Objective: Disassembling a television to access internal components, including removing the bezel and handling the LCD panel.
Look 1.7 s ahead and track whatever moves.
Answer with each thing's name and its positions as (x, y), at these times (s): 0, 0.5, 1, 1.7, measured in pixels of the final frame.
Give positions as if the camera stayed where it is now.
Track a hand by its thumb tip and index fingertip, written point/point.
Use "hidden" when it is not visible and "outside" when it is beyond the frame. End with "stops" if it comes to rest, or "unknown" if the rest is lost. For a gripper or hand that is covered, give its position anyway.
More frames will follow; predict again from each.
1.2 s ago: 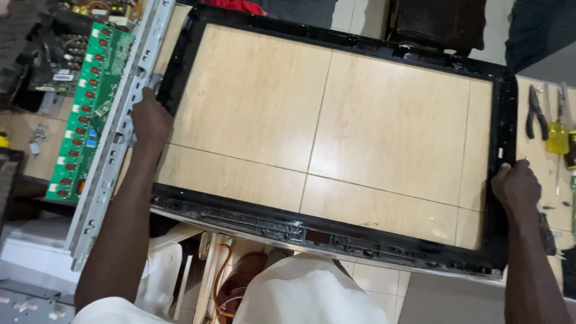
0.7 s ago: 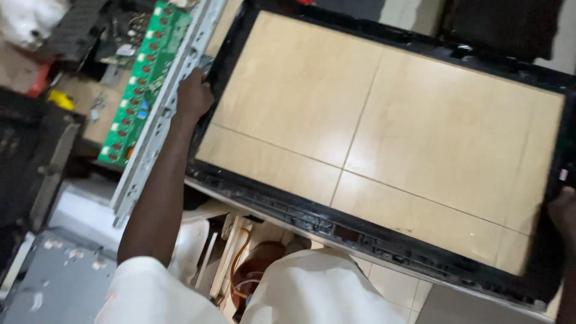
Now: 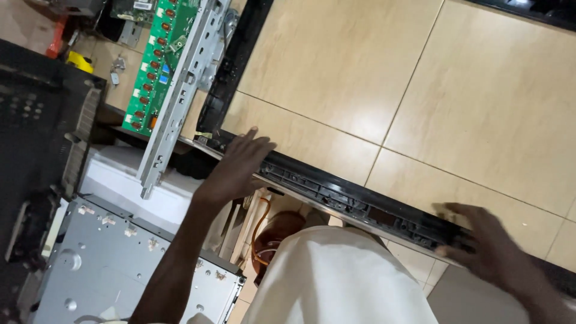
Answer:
black plastic TV bezel frame: (423, 101) (428, 107) (416, 111) (418, 115)
left hand: (264, 186)/(275, 147) (239, 165)/(212, 140) (241, 162)/(245, 165) (237, 155)/(240, 158)
right hand: (440, 251)/(445, 207) (405, 255)/(406, 207) (422, 259)/(418, 210) (422, 263)/(415, 204)

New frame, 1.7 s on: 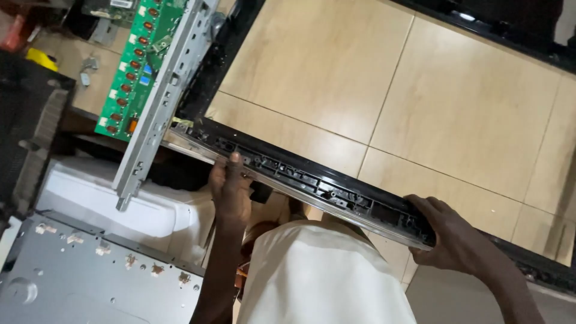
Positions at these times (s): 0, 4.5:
left hand: (234, 156)/(236, 160) (328, 14)/(348, 10)

